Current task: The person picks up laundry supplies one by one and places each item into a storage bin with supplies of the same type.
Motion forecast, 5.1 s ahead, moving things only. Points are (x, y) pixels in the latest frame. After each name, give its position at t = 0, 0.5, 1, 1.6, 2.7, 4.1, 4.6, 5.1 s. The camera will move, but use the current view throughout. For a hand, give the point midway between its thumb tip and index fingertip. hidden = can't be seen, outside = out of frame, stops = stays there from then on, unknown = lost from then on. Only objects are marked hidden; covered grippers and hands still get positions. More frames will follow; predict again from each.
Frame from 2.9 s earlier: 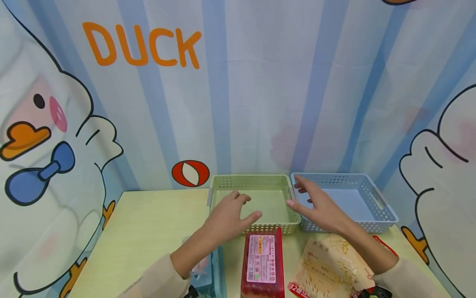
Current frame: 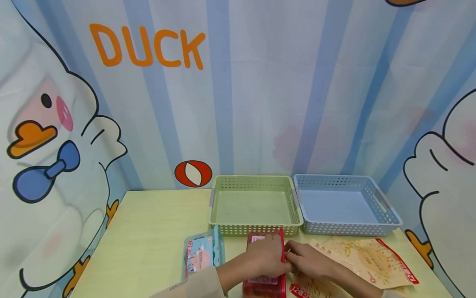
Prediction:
red plastic laundry pod box: (265, 266) (265, 266) (264, 267) (263, 267) (264, 264) (272, 260) (273, 259) (274, 256)
left hand: (282, 244) (280, 243) (279, 247) (276, 251) (266, 243) (258, 243) stops

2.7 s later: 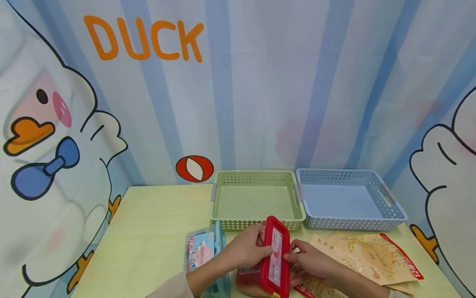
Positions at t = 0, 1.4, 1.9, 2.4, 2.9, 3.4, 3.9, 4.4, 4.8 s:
red plastic laundry pod box: (266, 260) (274, 256) (275, 255) (276, 252) (276, 241) (275, 224) (272, 200) (268, 187) (268, 180)
left hand: (267, 239) (260, 240) (259, 242) (259, 239) (258, 231) (257, 214) (255, 189) (253, 175) (252, 171)
right hand: (281, 248) (282, 239) (283, 237) (283, 233) (285, 223) (284, 208) (283, 189) (279, 175) (279, 168)

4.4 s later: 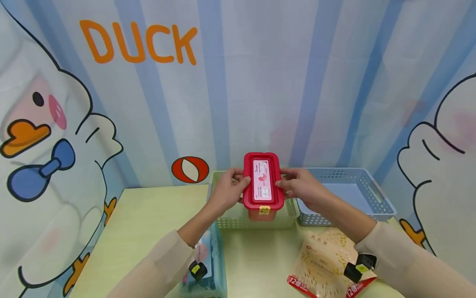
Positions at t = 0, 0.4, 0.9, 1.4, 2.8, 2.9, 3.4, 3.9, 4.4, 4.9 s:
left hand: (247, 174) (247, 170) (248, 171) (250, 178) (250, 184) stops
right hand: (273, 174) (272, 166) (271, 168) (270, 173) (271, 184) stops

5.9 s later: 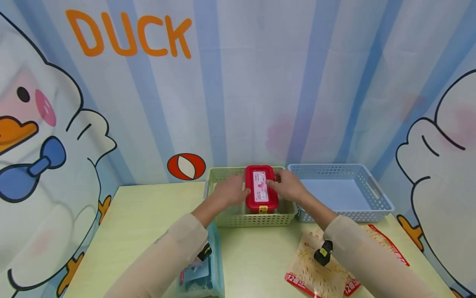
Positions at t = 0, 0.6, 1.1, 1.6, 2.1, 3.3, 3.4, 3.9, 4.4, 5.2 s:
left hand: (248, 181) (241, 181) (228, 194) (216, 204) (215, 215) (216, 220) (216, 220) (214, 221) (213, 221) (209, 222)
right hand: (266, 177) (257, 176) (250, 184) (244, 193) (236, 207) (225, 230) (224, 231) (220, 241) (222, 242) (220, 248)

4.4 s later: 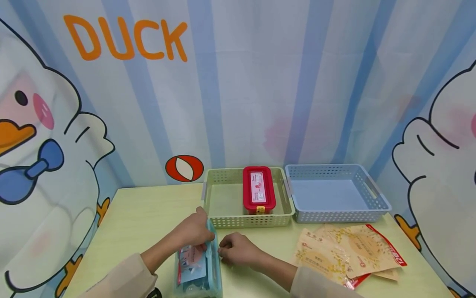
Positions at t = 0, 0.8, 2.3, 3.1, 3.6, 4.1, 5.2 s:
light blue plastic laundry pod box: (199, 260) (199, 261) (201, 261) (201, 247) (204, 230) (211, 221) (219, 198)
left hand: (210, 222) (206, 223) (203, 225) (202, 215) (201, 200) (204, 193) (207, 180)
right hand: (220, 243) (218, 249) (218, 250) (219, 232) (223, 218) (228, 211) (234, 189)

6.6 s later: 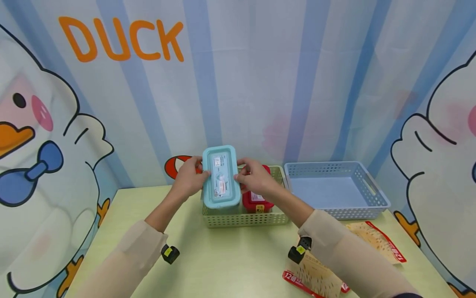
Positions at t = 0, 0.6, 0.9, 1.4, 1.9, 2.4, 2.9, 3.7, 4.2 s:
light blue plastic laundry pod box: (221, 180) (220, 180) (221, 182) (222, 187) (220, 189) stops
left hand: (209, 164) (210, 165) (211, 166) (212, 171) (210, 174) stops
right hand: (233, 169) (233, 169) (233, 173) (234, 179) (230, 183) (231, 187) (229, 190) stops

